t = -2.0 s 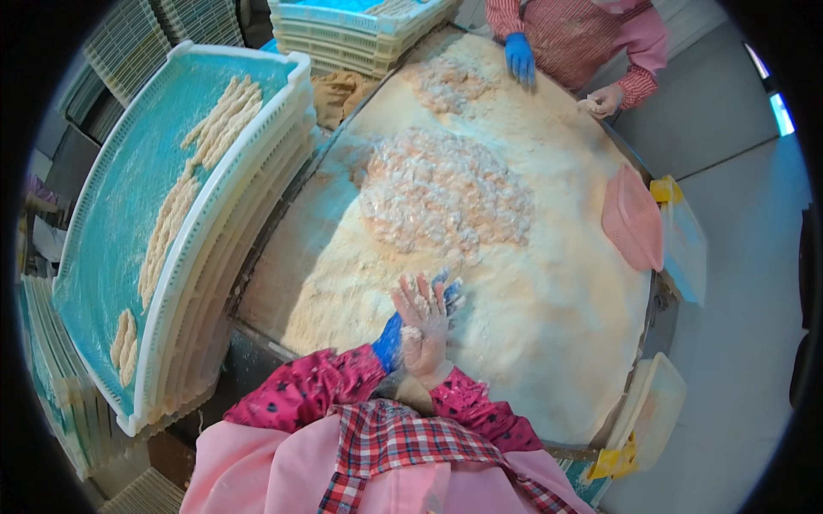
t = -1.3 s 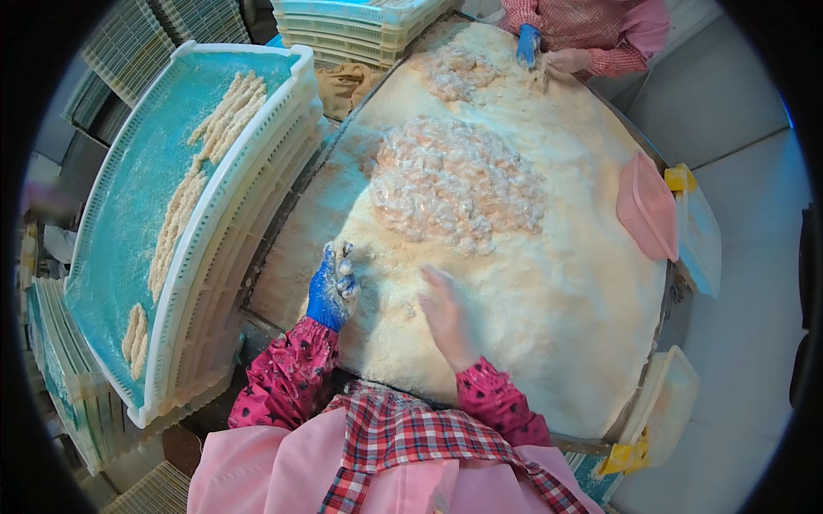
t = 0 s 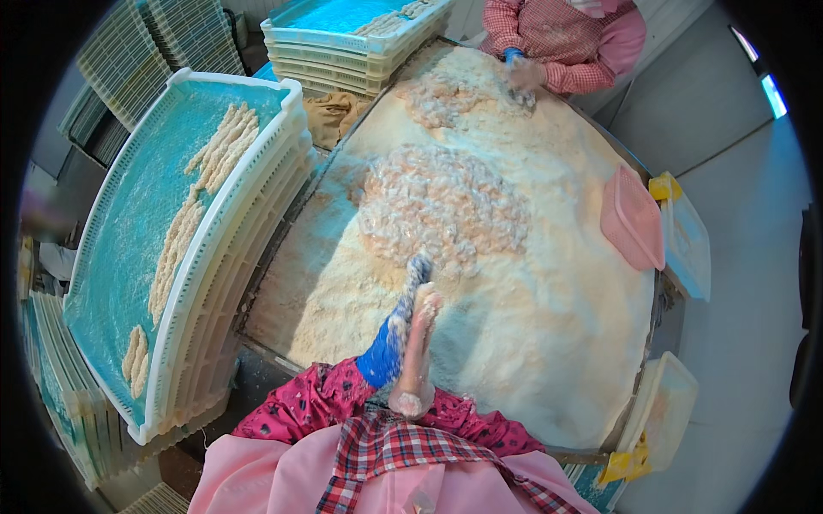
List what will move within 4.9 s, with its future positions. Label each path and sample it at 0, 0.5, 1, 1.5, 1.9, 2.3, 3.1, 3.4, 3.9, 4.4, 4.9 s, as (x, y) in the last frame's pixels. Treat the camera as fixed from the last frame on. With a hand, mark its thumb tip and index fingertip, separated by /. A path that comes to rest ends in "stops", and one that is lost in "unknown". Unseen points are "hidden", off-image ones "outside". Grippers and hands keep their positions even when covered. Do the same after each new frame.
short floured chicken strip: hidden (329, 339) (131, 329) (124, 334) stops
long floured chicken strip: hidden hidden (498, 196) (413, 324) (417, 311) (420, 301) hidden hidden hidden (379, 267) (188, 166)
left hand: (415, 326)/(422, 277) (309, 304)/(337, 296) (103, 314)/(125, 305) (345, 345)/(340, 294) (437, 338)/(452, 318) (410, 310)/(413, 293) (432, 330)/(441, 302) (407, 324)/(418, 307) (442, 318)/(447, 307) (351, 224)/(384, 220) (212, 120)/(214, 116)
right hand: (416, 382)/(443, 296) (472, 209)/(470, 197) (500, 202)/(502, 194) (476, 332)/(477, 315) (488, 212)/(493, 204) (485, 257)/(488, 248) (462, 336)/(470, 292) (496, 329)/(499, 309) (439, 317)/(457, 281) (500, 217)/(504, 205) (496, 215)/(502, 205)

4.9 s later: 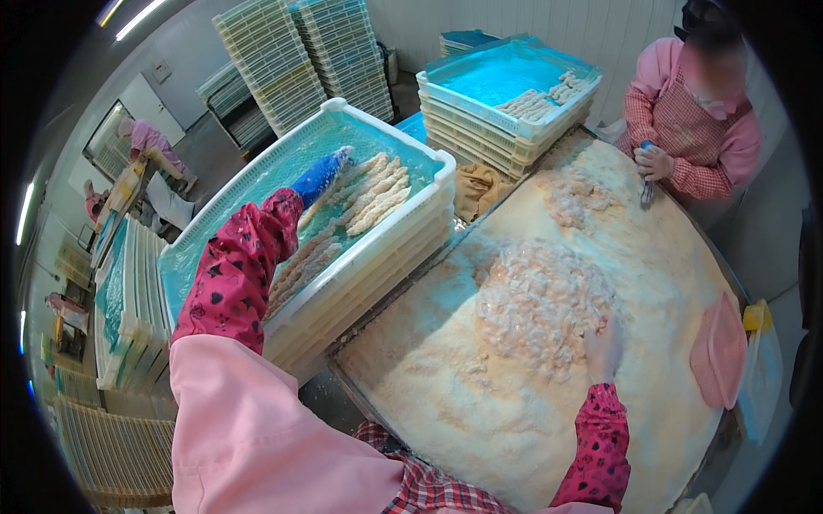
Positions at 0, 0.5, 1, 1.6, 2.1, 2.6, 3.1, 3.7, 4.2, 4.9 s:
long floured chicken strip: hidden (642, 350) (509, 405) (487, 401) (461, 378) (423, 343) (369, 292) (319, 269) (286, 254) (286, 254)
long floured chicken strip: hidden hidden hidden hidden hidden hidden (604, 308) (546, 406) (522, 403) (486, 397)
left hand: (355, 164)/(356, 158) (329, 189)/(334, 170) (465, 431)/(496, 392) (499, 383)/(508, 374) (508, 411)/(526, 379) (487, 386)/(503, 383) (330, 243)/(362, 233) (307, 268)/(318, 233) (475, 416)/(491, 399) (468, 396)/(480, 380)
right hand: (593, 329)/(602, 321) (625, 348)/(635, 339) (532, 434)/(539, 415) (538, 437)/(545, 420) (496, 426)/(507, 391) (483, 421)/(514, 372) (597, 312)/(604, 304) (549, 416)/(552, 402) (521, 413)/(532, 397) (525, 440)/(536, 422)

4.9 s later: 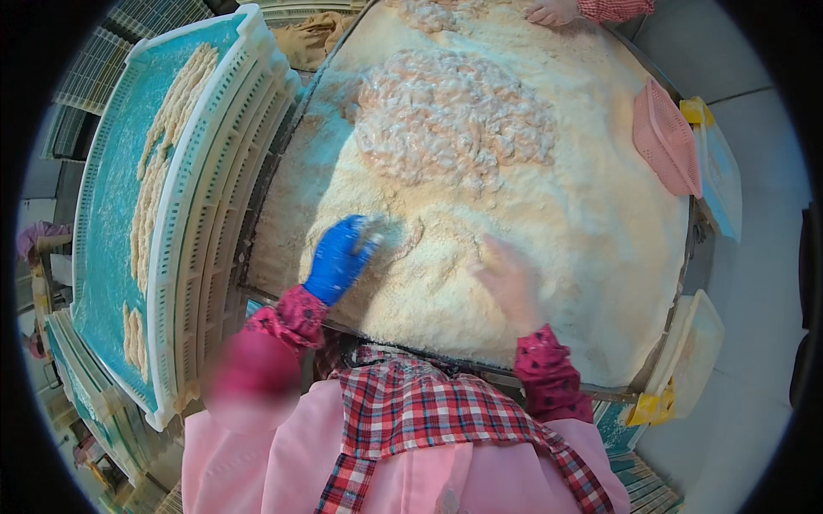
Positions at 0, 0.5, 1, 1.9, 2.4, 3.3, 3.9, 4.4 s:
long floured chicken strip: (411, 239) (396, 246) (382, 257) (349, 283) (114, 238) (84, 242) stops
floured chicken strip: hidden hidden hidden hidden (415, 74) hidden hidden (308, 217)
left hand: (391, 247)/(394, 224) (394, 221)/(404, 208) (436, 246)/(429, 207) (327, 244)/(366, 228) (86, 198)/(121, 172) (410, 256)/(415, 228) (441, 244)/(447, 222) (269, 190)/(318, 174)
right hand: (481, 268)/(482, 242) (470, 246)/(468, 230) (432, 283)/(454, 208) (433, 108)/(435, 85) (429, 81)/(426, 73) (484, 249)/(484, 220) (437, 244)/(436, 201) (522, 116)/(521, 106)

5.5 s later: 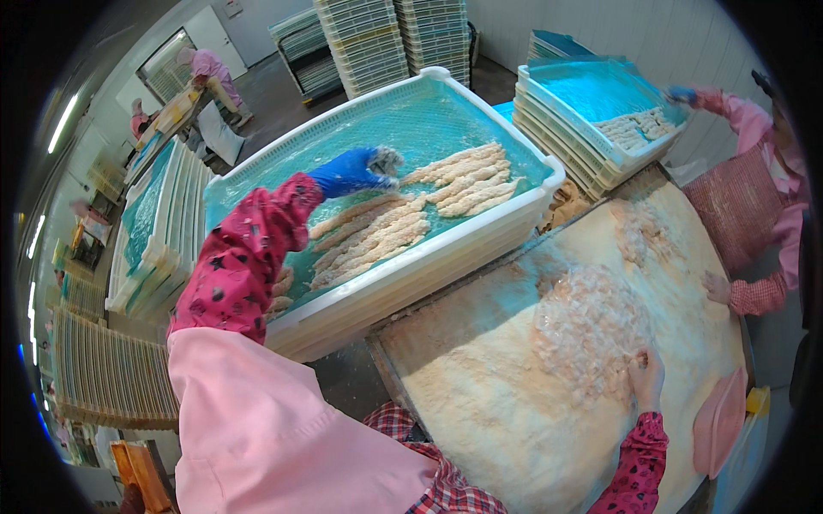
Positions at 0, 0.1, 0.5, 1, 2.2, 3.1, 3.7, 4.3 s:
short floured chicken strip: (642, 359) (650, 365) (524, 409) hidden (513, 389) (516, 415) (419, 351) (260, 219)
left hand: (396, 186)/(400, 167) (400, 186)/(402, 166) (394, 299)/(412, 243) (520, 439)/(538, 437) (511, 391)/(517, 382) (515, 390)/(539, 379) (490, 373)/(509, 363) (237, 196)/(278, 178)
right hand: (637, 363)/(641, 358) (641, 364)/(646, 361) (543, 443)/(552, 420) (583, 364)/(593, 352) (536, 426)/(549, 409) (513, 424)/(523, 394) (525, 405)/(545, 371) (635, 364)/(637, 355)

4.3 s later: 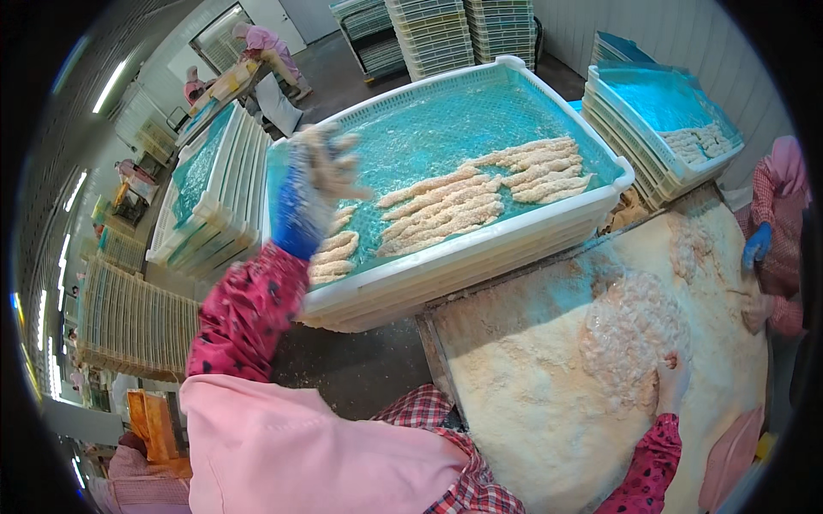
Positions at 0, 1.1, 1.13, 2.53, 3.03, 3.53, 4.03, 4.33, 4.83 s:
short floured chicken strip: (329, 170) (292, 210) stops
thick floured chicken strip: (670, 361) hidden hidden (543, 365) (546, 372) (540, 372) (539, 367) (550, 385) (554, 425)
left hand: (311, 145)/(348, 135) (546, 426)/(565, 428) (543, 421)/(560, 422) (543, 377)/(551, 362) (546, 377)/(555, 369) (542, 383)/(551, 375) (541, 371)/(550, 366) (549, 376)/(557, 379) (539, 400)/(567, 386)
right hand: (661, 365)/(664, 356) (623, 381)/(630, 368) (623, 384)/(631, 372) (590, 446)/(600, 436) (571, 455)/(585, 436) (566, 467)/(577, 452) (558, 458)/(576, 437) (548, 445)/(560, 422) (566, 431)/(584, 405)

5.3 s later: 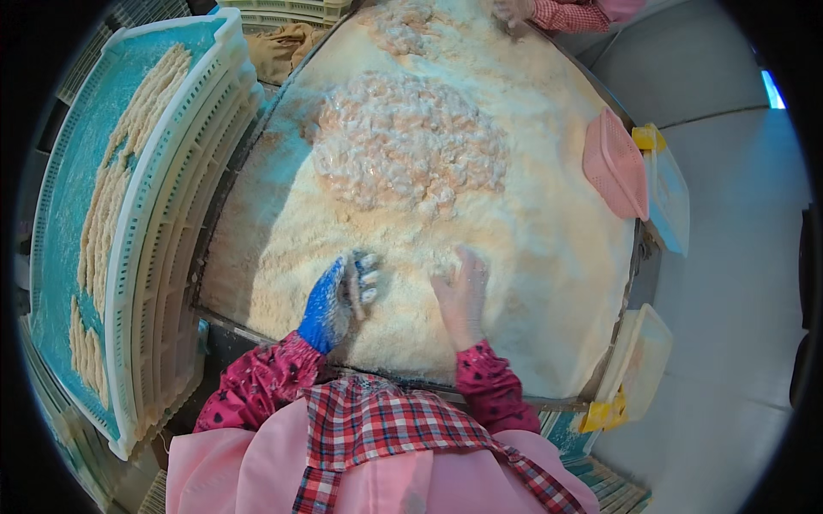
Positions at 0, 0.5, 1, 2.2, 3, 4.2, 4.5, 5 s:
thick floured chicken strip: (355, 289) (322, 287) (330, 292) (406, 268) hidden (375, 273) (281, 304) (128, 105)
left hand: (342, 260)/(364, 250) (315, 254)/(325, 238) (323, 256)/(340, 245) (399, 231)/(421, 212) (432, 272)/(435, 223) (353, 254)/(375, 229) (244, 240)/(296, 228) (99, 62)/(123, 56)
right hand: (426, 281)/(441, 255) (443, 288)/(438, 272) (480, 298)/(473, 285) (417, 306)/(432, 267) (409, 331)/(444, 258) (382, 286)/(409, 224) (420, 155)/(416, 138) (412, 154)/(408, 143)

